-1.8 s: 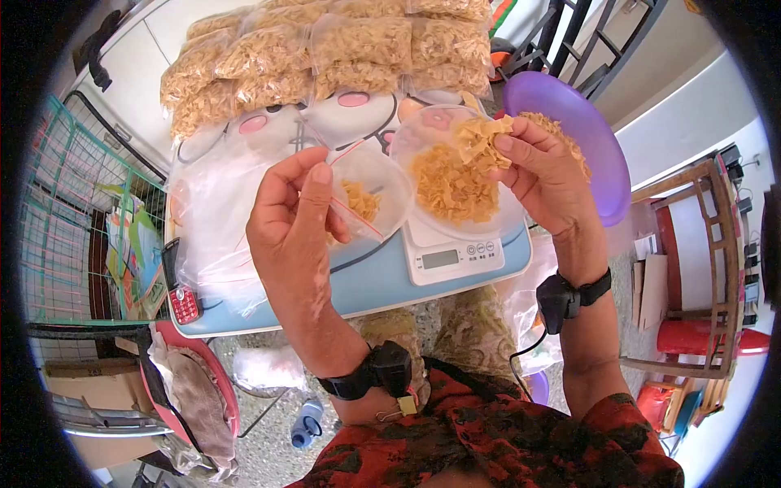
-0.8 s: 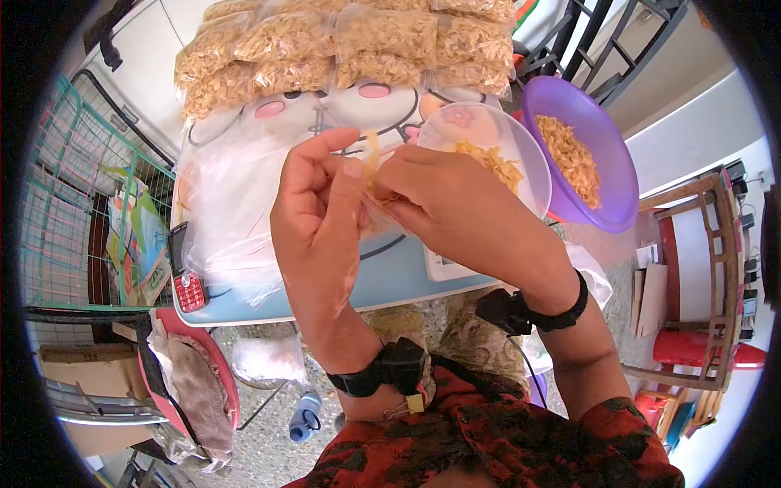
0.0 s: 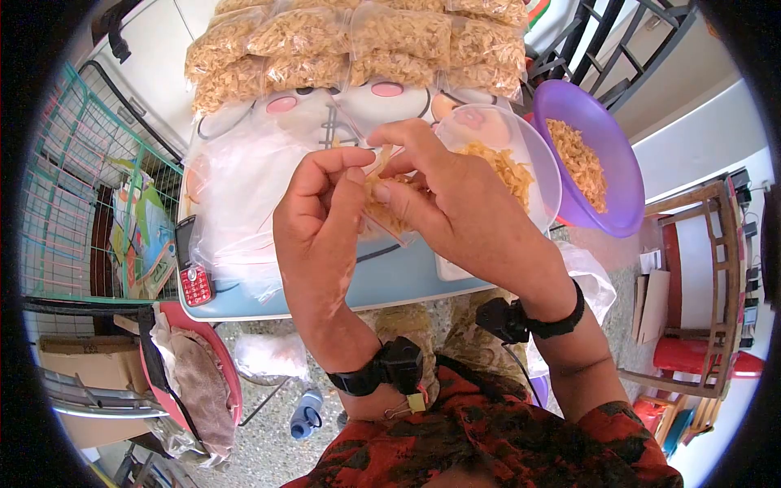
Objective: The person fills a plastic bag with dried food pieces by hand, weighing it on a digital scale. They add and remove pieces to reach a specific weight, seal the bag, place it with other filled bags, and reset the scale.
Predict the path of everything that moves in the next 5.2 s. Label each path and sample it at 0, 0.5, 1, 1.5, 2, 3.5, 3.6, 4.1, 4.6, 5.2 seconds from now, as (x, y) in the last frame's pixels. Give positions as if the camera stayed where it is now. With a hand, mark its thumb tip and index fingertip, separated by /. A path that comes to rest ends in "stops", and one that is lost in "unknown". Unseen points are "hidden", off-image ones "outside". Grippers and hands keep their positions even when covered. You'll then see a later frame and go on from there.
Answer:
clear zip bag with red seal: (381, 210) (370, 210) (359, 212) (342, 201) (345, 191) (389, 190) (388, 191) (389, 192) (391, 190) (402, 191)
handful of dried yellow strips: hidden hidden hidden hidden hidden hidden hidden (497, 177) (525, 153) (533, 144)
left hand: (353, 169)/(363, 158) (342, 162)/(341, 147) (330, 164)/(326, 151) (291, 163)/(286, 151) (301, 159)/(295, 149) (324, 154)/(318, 140) (324, 155)/(318, 142) (324, 157)/(320, 142) (327, 156)/(324, 146) (337, 152)/(337, 142)
right hand: (389, 188)/(387, 142) (380, 197)/(376, 182) (363, 204)/(364, 190) (371, 245)/(362, 201) (371, 256)/(361, 212) (505, 179)/(508, 156) (501, 183)/(503, 155) (501, 189)/(497, 165) (530, 157)/(525, 138) (557, 142)/(540, 122)

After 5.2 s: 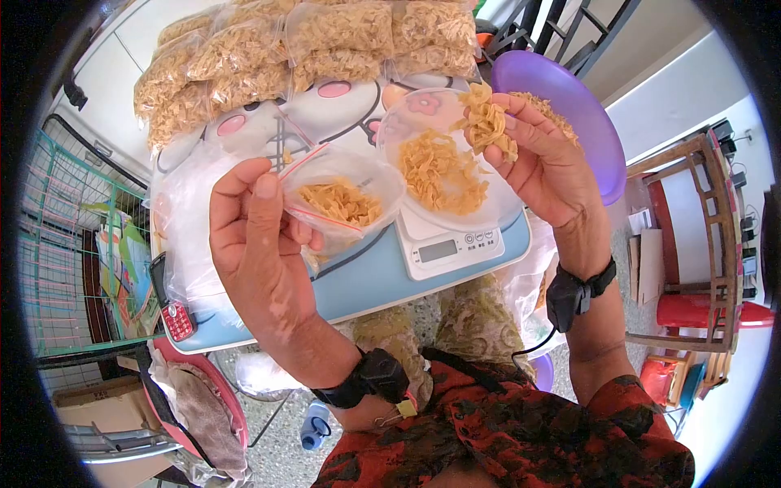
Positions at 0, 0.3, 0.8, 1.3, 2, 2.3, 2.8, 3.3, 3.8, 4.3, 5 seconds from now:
clear zip bag with red seal: (339, 204) (343, 203) (314, 218) (298, 226) (285, 221) (271, 212) (270, 224) (286, 218) (300, 208) stops
handful of dried yellow strips: (486, 123) (467, 101) (312, 186) (309, 198) (279, 213) hidden hidden hidden hidden hidden hidden
handful of dried yellow strips: hidden hidden hidden hidden hidden hidden hidden hidden hidden (459, 144) (464, 116)
left hand: (261, 177)/(264, 165) (266, 174)/(270, 163) (258, 180)/(260, 166) (253, 186)/(244, 171) (222, 193)/(218, 181) (207, 209)/(207, 194) (226, 197)/(220, 187) (210, 205)/(205, 192) (219, 197)/(211, 184) (226, 193)/(220, 177) (232, 190)/(231, 177)
right hand: (512, 117)/(491, 98) (503, 94)/(470, 66) (340, 203)/(332, 186) (314, 210)/(314, 191) (293, 211)/(300, 194) (308, 181)/(290, 176) (325, 271)/(288, 239) (393, 174)/(365, 138) (442, 190)/(414, 146) (459, 153)/(454, 140) (479, 105)/(462, 90)

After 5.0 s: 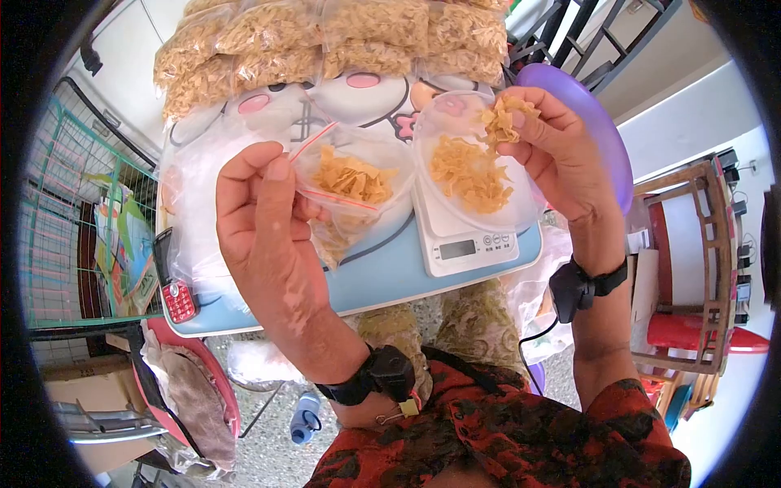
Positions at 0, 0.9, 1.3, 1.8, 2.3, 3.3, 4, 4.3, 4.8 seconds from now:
clear zip bag with red seal: (349, 189) (318, 204) (308, 225) (307, 209) (325, 195) (332, 192) (330, 194) (330, 194) (324, 196)
handful of dried yellow strips: (505, 121) (318, 179) hidden hidden hidden hidden hidden hidden hidden
handful of dried yellow strips: hidden hidden hidden hidden hidden hidden hidden (455, 164) (469, 153)
left hand: (273, 162)/(271, 149) (261, 165)/(259, 154) (260, 168)/(250, 156) (259, 170)/(252, 159) (245, 175)/(238, 161) (253, 168)/(249, 156) (253, 170)/(247, 157) (253, 170)/(247, 157) (246, 171)/(238, 160)
right hand: (522, 112)/(505, 96) (336, 179)/(339, 166) (321, 207)/(322, 200) (356, 249)/(322, 219) (518, 197)/(511, 193) (483, 168)/(473, 147) (474, 173)/(464, 150) (453, 184)/(442, 143) (464, 158)/(462, 145)

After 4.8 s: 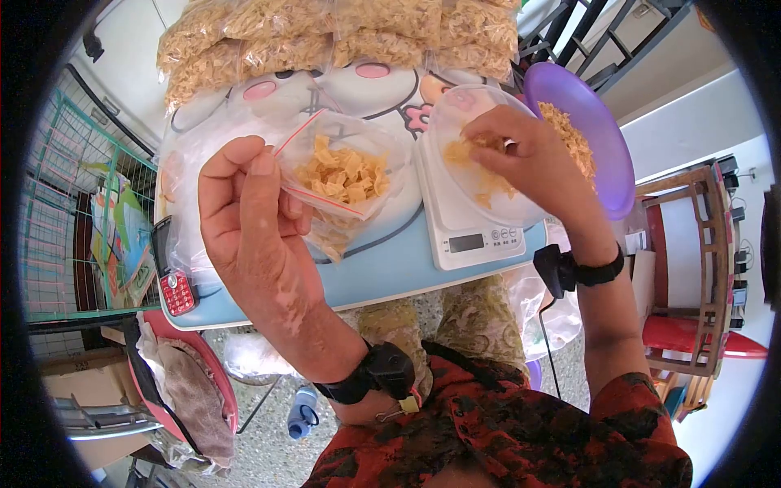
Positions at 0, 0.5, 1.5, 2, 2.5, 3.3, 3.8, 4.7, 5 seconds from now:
clear zip bag with red seal: (342, 182) (356, 179) (358, 205) (358, 200) (350, 192) (345, 190) (360, 184) (374, 180) (366, 180)
handful of dried yellow strips: (483, 146) (508, 120) (347, 150) (361, 164) hidden hidden hidden hidden hidden
left hand: (260, 153)/(250, 141) (265, 152)/(258, 138) (299, 147)/(296, 131) (295, 147)/(292, 135) (274, 152)/(272, 140) (270, 157)/(263, 143) (282, 150)/(277, 137) (294, 146)/(288, 134) (286, 149)/(281, 137)
right hand: (479, 151)/(476, 138) (521, 110)/(505, 97) (385, 180)/(370, 165) (383, 179)/(370, 155) (412, 144)/(366, 136) (520, 131)/(491, 124) (522, 176)/(520, 180) (501, 197)/(489, 201) (503, 181)/(487, 178)

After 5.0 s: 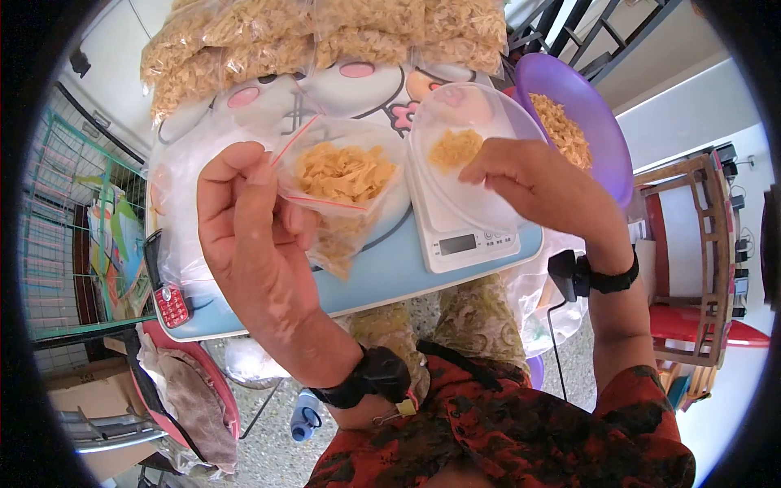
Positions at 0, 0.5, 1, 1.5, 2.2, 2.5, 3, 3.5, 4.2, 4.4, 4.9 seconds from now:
clear zip bag with red seal: (342, 190) (343, 190) (341, 190) (333, 191) (333, 191) (330, 192) (330, 192) (328, 193) (335, 193) (324, 204) (308, 214)
handful of dried yellow strips: (455, 149) (455, 149) (455, 149) (449, 150) (443, 153) (445, 151) (441, 155) (456, 159) (402, 122) (310, 165) hidden
left hand: (257, 165)/(252, 152) (260, 163)/(255, 150) (260, 164)/(254, 150) (250, 168)/(246, 155) (248, 169)/(245, 153) (246, 170)/(242, 157) (244, 170)/(242, 158) (242, 170)/(241, 158) (255, 164)/(252, 152) (250, 166)/(251, 152) (242, 171)/(244, 158)
right hand: (492, 180)/(475, 178) (518, 189)/(515, 195) (504, 140)/(498, 133) (450, 167)/(454, 128) (436, 166)/(443, 140) (437, 160)/(444, 137) (439, 157)/(443, 145) (455, 158)/(460, 157) (418, 104)/(399, 88) (346, 154)/(337, 133) (329, 211)/(327, 196)

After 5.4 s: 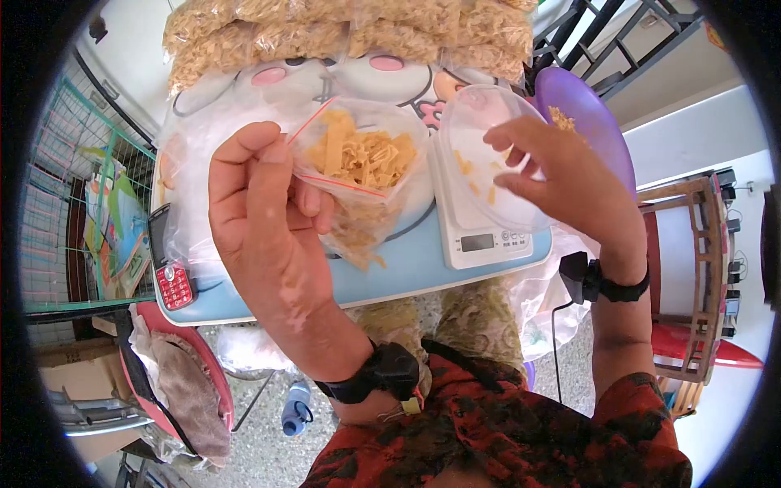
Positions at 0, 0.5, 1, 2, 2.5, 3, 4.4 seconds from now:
clear zip bag with red seal: (360, 181) (380, 171) (375, 173) (370, 174) (368, 173) (368, 174) (345, 183)
left hand: (270, 142)/(269, 131) (293, 132)/(291, 122) (288, 137)/(285, 125) (283, 140)/(280, 128) (280, 139)/(278, 128) (280, 140)/(278, 130) (264, 146)/(263, 132)
right hand: (506, 180)/(498, 143) (480, 165)/(484, 143) (490, 167)/(495, 152) (503, 126)/(490, 114) (481, 163)/(481, 150) (485, 165)/(488, 158) (453, 136)/(416, 126)

